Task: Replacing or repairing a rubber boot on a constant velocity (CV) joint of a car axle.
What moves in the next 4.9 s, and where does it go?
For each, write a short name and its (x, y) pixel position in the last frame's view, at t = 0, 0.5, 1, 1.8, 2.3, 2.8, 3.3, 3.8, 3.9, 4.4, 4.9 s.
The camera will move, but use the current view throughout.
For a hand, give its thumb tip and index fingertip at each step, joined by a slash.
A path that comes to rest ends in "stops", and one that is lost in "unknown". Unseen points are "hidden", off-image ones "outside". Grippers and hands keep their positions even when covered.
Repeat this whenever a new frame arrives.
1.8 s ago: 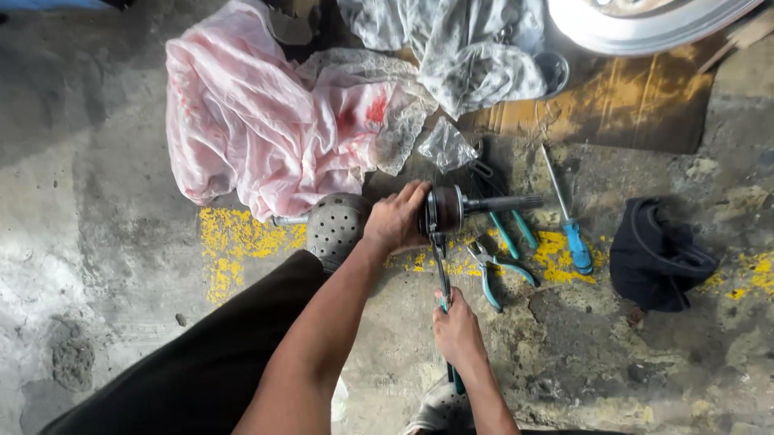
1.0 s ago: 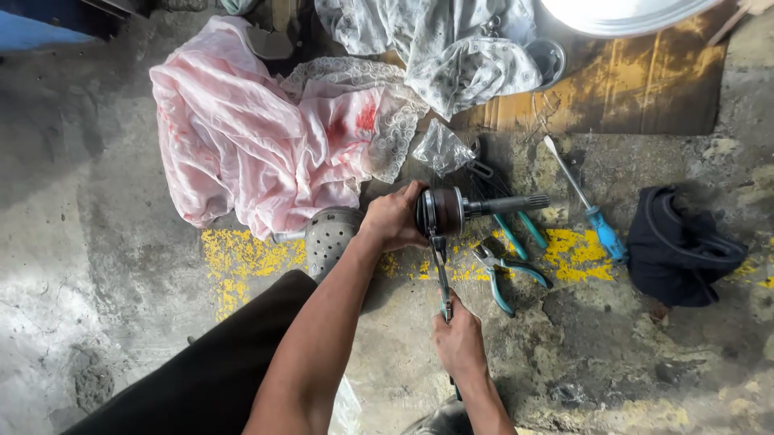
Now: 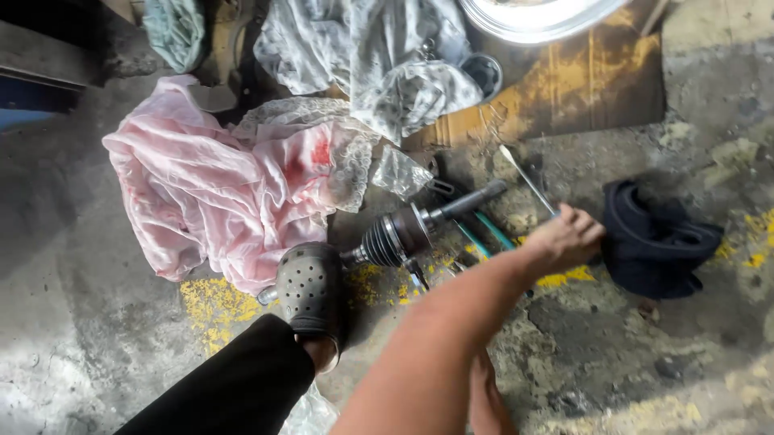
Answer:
blue-handled flathead screwdriver: (548, 208) (626, 241) (315, 234) (341, 229) (274, 245) (133, 277) (239, 168) (226, 161) (243, 130) (298, 142) (286, 149)
long teal-handled pincers: (420, 280) (422, 297) (425, 317) (425, 315) (437, 303) (433, 308) (424, 313) (440, 309) (433, 291) (428, 302) (426, 304)
left hand: (580, 256)/(591, 244) (679, 281)/(694, 128) (404, 183)/(393, 194) (418, 195)/(396, 199) unknown
right hand: (440, 334)/(441, 322) (423, 329)/(427, 324) (420, 327)/(421, 317) (419, 325)/(420, 305) (429, 312)/(439, 306) (419, 309)/(431, 327) (416, 323)/(428, 311) (429, 321)/(428, 320) (429, 317)/(429, 313) (422, 317)/(420, 310) (417, 322)/(418, 318)

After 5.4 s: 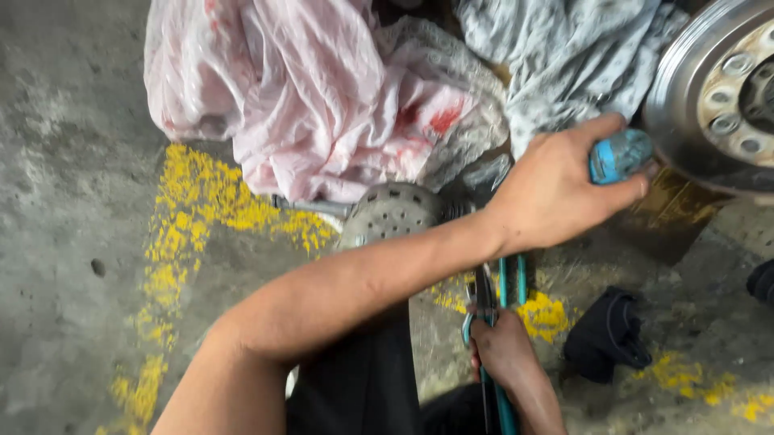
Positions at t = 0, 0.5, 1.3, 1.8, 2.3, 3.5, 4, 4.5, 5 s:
blue-handled flathead screwdriver: (617, 158) (623, 173) (607, 184) (470, 189) (422, 190) (428, 184) (636, 155) (606, 183) (580, 313)
long teal-handled pincers: (486, 314) (484, 316) (485, 315) (493, 331) (492, 342) (488, 339) (460, 329) (460, 329) (455, 367)
left hand: (636, 189)/(620, 163) (642, 199)/(625, 140) (628, 212)/(620, 179) (522, 204)/(525, 179) (469, 245)/(472, 212) (478, 236)/(484, 210) (652, 184)/(622, 162) (653, 201)/(621, 179) (609, 333)/(586, 299)
right hand: (474, 329)/(467, 329) (470, 324)/(464, 317) (473, 322)/(464, 313) (482, 343)/(478, 347) (480, 351)/(473, 330) (474, 356)/(463, 338) (449, 338)/(440, 328) (447, 332)/(440, 327) (446, 331)/(443, 341)

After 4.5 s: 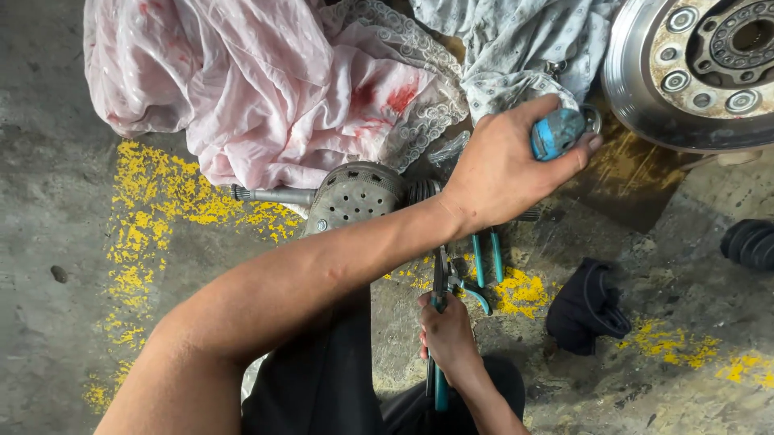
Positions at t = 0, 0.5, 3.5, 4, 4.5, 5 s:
blue-handled flathead screwdriver: (554, 134) (540, 268) (486, 350) (489, 346) (492, 327) (393, 160)
long teal-handled pincers: (438, 304) (436, 343) hidden hidden (445, 252) (460, 298)
left hand: (598, 146)/(569, 130) (568, 284)/(545, 253) (494, 383)/(496, 341) (491, 372)/(501, 338) (508, 358)/(501, 321) (446, 216)/(465, 193)

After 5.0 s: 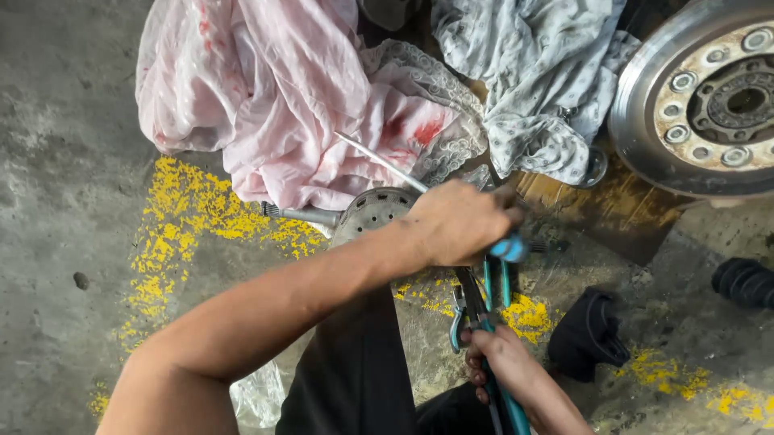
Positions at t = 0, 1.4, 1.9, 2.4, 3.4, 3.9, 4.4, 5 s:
blue-handled flathead screwdriver: (429, 191) (396, 214) (426, 239) (430, 223) (360, 234) (366, 233) (365, 232) (361, 223)
long teal-handled pincers: (481, 324) (540, 289) (534, 286) (500, 246) (473, 150) (468, 147) (608, 182) (636, 177)
left hand: (477, 246)/(496, 226) (448, 249)/(446, 227) (476, 293)/(504, 240) (480, 275)/(487, 219) (419, 257)/(445, 233) (420, 254)/(446, 232) (417, 250)/(445, 229) (417, 246)/(449, 226)
right hand: (472, 342)/(464, 346) (523, 279)/(525, 296) (511, 264)/(509, 289) (583, 218)/(533, 199) (480, 88)/(474, 101) (475, 90)/(464, 96) (679, 159)/(664, 134) (730, 216)/(714, 172)

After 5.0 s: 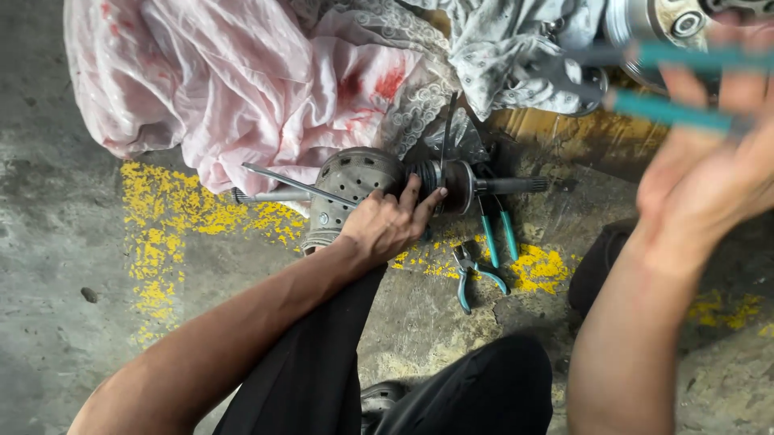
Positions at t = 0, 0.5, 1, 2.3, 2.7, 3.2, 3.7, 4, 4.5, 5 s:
blue-handled flathead screwdriver: (343, 201) (345, 204) (445, 123) (440, 110) (437, 104) (430, 110) (424, 118) (423, 120) (427, 115) (424, 106)
long teal-handled pincers: (647, 82) (570, 215) stops
small teal-handled cutting pliers: (473, 273) (473, 273) (474, 292) (465, 241) (446, 233) (437, 242) (442, 246) (445, 245) (462, 247) (457, 239)
left hand: (409, 214)/(440, 185) (410, 212)/(426, 174) (452, 147)/(434, 140) (434, 134)/(431, 137) (433, 140)/(431, 139) (432, 136)/(429, 135) (431, 131)/(429, 133) (428, 126)/(428, 128) (427, 128)/(423, 133) (422, 137)/(417, 134)
right hand: outside/(760, 51) (464, 290)/(510, 266) (464, 305)/(472, 302) (445, 260)/(452, 258) (441, 259)/(446, 263) (435, 260)/(449, 257) (437, 262)/(448, 265) (433, 275)/(441, 272) (442, 266)/(447, 265) (434, 264)/(444, 272)

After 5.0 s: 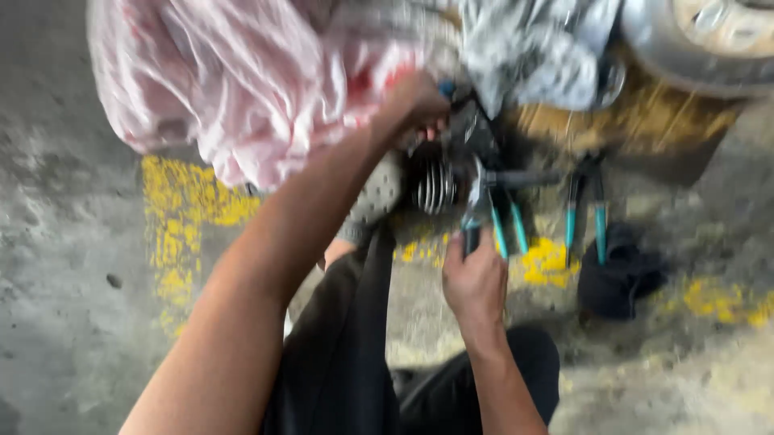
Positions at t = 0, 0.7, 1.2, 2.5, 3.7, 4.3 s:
blue-handled flathead screwdriver: (444, 89) (441, 83) (437, 84) (275, 373) (205, 316) (205, 316)
small teal-handled cutting pliers: (472, 224) (470, 218) (482, 244) hidden (521, 191) (502, 200)
left hand: (440, 123)/(435, 120) (437, 102)/(440, 102) (437, 121)/(426, 125) (332, 298)/(333, 276) (463, 178)/(456, 192) (466, 167)/(467, 182)
right hand: (448, 251)/(456, 260) (447, 239)/(457, 238) (466, 262)/(467, 265) unknown

